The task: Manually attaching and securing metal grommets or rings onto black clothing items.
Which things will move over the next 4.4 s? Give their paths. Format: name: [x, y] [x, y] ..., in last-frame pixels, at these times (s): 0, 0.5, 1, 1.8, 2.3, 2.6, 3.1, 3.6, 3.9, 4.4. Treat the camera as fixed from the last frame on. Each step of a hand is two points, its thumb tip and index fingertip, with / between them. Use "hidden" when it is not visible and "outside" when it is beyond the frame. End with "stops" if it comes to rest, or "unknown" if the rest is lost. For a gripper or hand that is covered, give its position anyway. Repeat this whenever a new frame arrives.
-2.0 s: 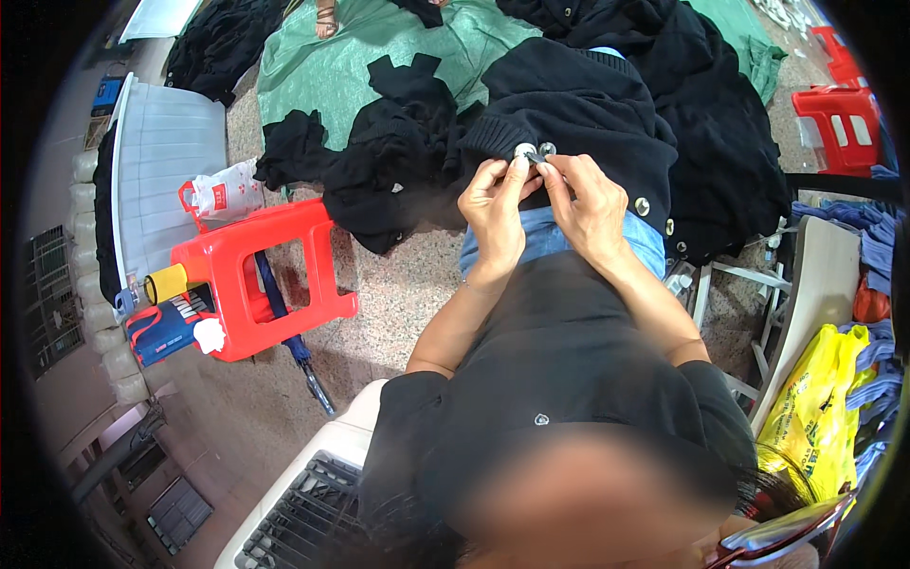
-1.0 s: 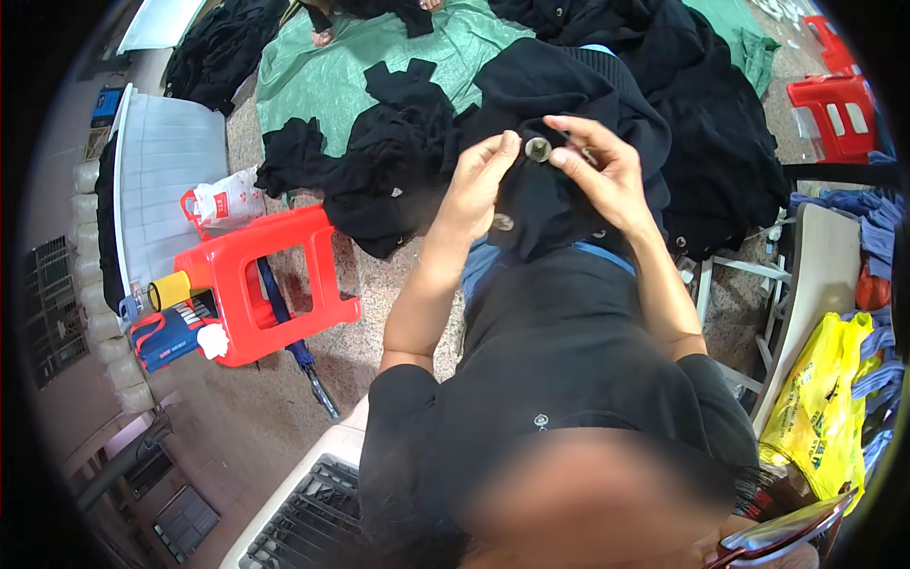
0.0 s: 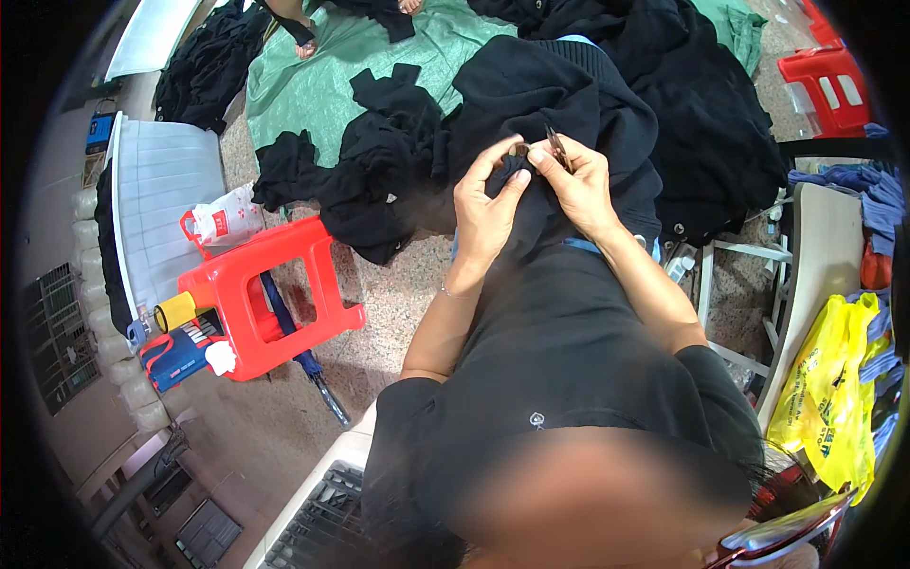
small metal thread snips: [559, 149] [552, 128] [534, 163] [533, 163] [535, 164] [533, 164] [569, 152] [590, 143] [557, 165] [565, 159]
left hand: [530, 171]/[518, 144] [518, 168]/[515, 157] [515, 165]/[511, 156] [516, 166]/[512, 158] [516, 168]/[512, 159] [519, 167]/[515, 157] [537, 177]/[525, 150] [518, 178]/[519, 162] [548, 193]/[533, 169] [529, 176]/[520, 159]
right hand: [530, 153]/[527, 157] [564, 130]/[545, 128] [535, 165]/[543, 159] [536, 169]/[545, 161] [537, 168]/[546, 161] [535, 169]/[545, 163] [534, 149]/[535, 140] [568, 140]/[565, 122] [555, 167]/[543, 147] [538, 162]/[533, 154]

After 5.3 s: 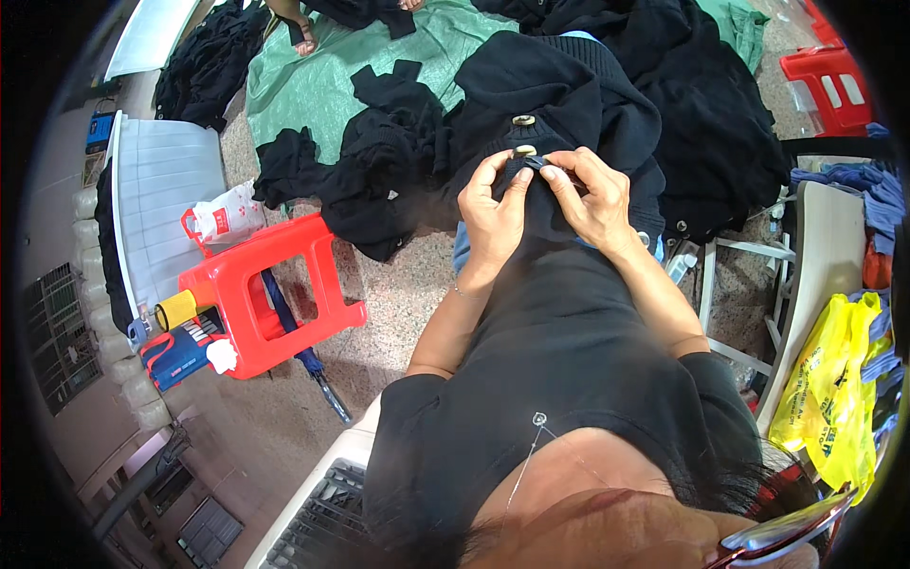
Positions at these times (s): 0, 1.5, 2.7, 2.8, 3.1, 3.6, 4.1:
small metal thread snips: [542, 164] [653, 118] [568, 139] [559, 137] [547, 151] stops
left hand: [527, 169]/[518, 152] [551, 236]/[551, 198] [538, 161]/[525, 142] [531, 160]/[516, 142] [530, 158]/[517, 140] unknown
right hand: [545, 170]/[552, 159] [619, 95]/[624, 85] [542, 147]/[541, 138] [556, 143]/[554, 121] [549, 160]/[557, 144] stops

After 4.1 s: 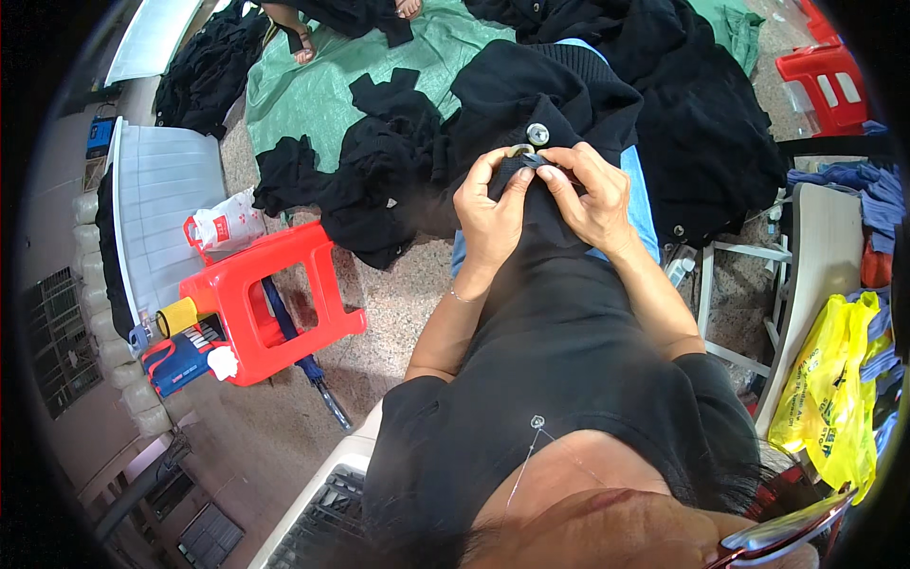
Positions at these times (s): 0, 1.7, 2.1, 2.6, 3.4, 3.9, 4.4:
small metal thread snips: [540, 162] [561, 164] [609, 110] [566, 171] [570, 159] [556, 171] [559, 175]
left hand: [529, 168]/[516, 150] [543, 177]/[527, 156] [541, 190]/[538, 174] [531, 176]/[538, 170] [544, 174]/[529, 153] stops
right hand: [541, 169]/[548, 155] [550, 158]/[552, 145] [596, 103]/[601, 88] [569, 171]/[549, 149] [551, 158]/[549, 144] [558, 176]/[560, 155] [553, 177]/[556, 161]

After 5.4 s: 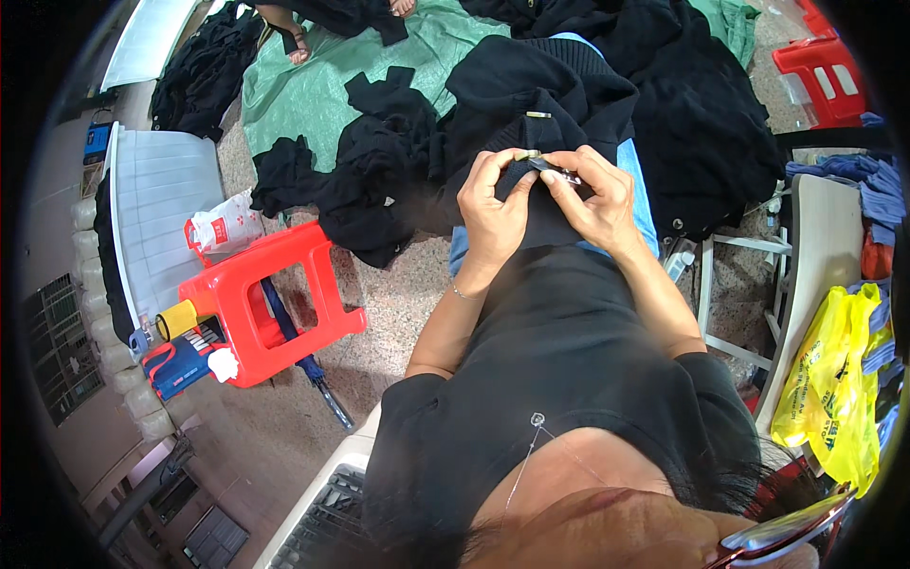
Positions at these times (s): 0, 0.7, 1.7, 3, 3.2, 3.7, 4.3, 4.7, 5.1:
small metal thread snips: [553, 169] [554, 170] [555, 164] [603, 160] [612, 150] [564, 188] [565, 161] [553, 171] [576, 151]
left hand: [532, 172]/[522, 154] [531, 171]/[523, 155] [526, 166]/[516, 150] [552, 181]/[539, 164] [564, 198]/[542, 162] [535, 180]/[536, 167] stops
right hand: [549, 172]/[551, 158] [551, 174]/[554, 162] [563, 167]/[567, 163] [573, 155]/[575, 135] [583, 135]/[581, 133] [569, 178]/[550, 153] [564, 171]/[570, 153] [550, 180]/[558, 163] [564, 165]/[575, 146]

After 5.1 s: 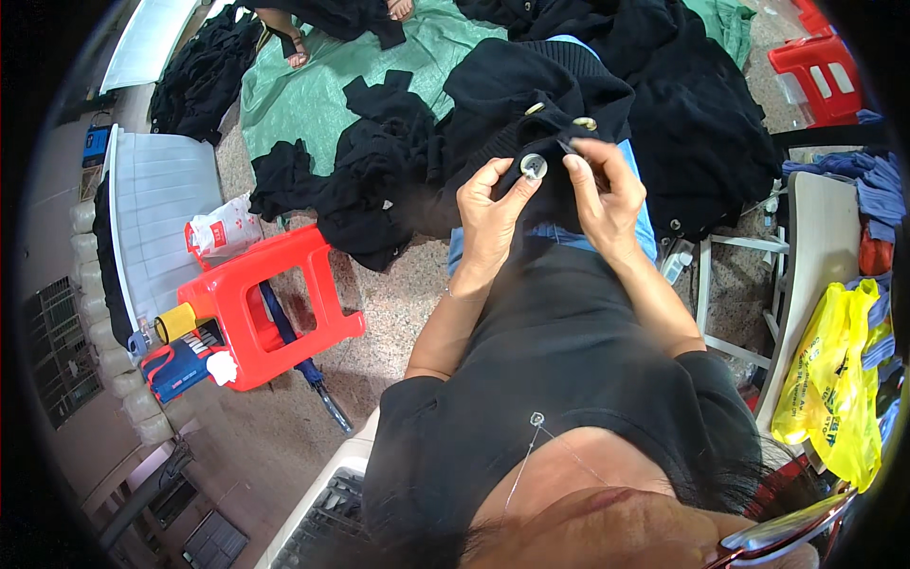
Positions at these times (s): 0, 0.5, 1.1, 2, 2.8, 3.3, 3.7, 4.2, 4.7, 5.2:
small metal thread snips: [572, 152] [561, 169] [553, 169] [549, 173] [628, 128] [574, 162] [553, 169] [561, 171] [566, 163] [559, 178]
left hand: [536, 177]/[531, 167] [543, 185]/[534, 172] [528, 176]/[522, 163] [529, 179]/[526, 163] [550, 191]/[538, 170] [526, 174]/[527, 163] stops
right hand: [560, 166]/[570, 147] [554, 171]/[547, 159] [554, 177]/[561, 162] [548, 180]/[557, 166] [594, 118]/[598, 110] [567, 170]/[575, 142] [551, 182]/[563, 164] [561, 179]/[572, 166] [565, 170]/[576, 159] [565, 180]/[555, 154]

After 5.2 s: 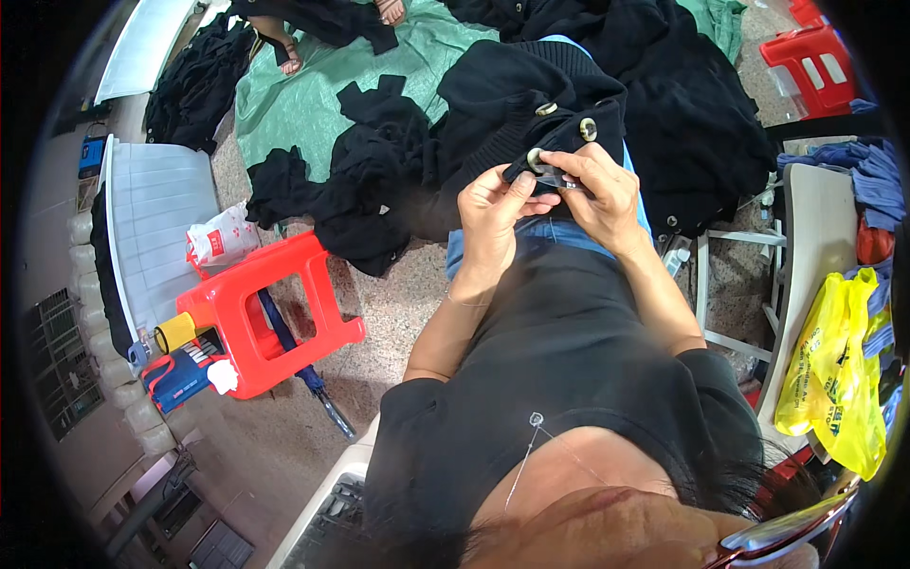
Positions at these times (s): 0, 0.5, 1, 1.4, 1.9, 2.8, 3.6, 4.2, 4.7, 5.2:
small metal thread snips: [556, 178] [570, 160] [549, 171] [546, 172] [547, 173] [548, 171] [578, 167] [574, 177] [620, 148] [588, 163]
right hand: [562, 179]/[551, 154] [549, 161]/[546, 157] [552, 179]/[559, 164] [551, 181]/[558, 166] [550, 180]/[557, 166] [554, 175]/[561, 166] [554, 171]/[564, 150] [556, 181]/[564, 150] [596, 137]/[597, 136] [560, 165]/[555, 170]

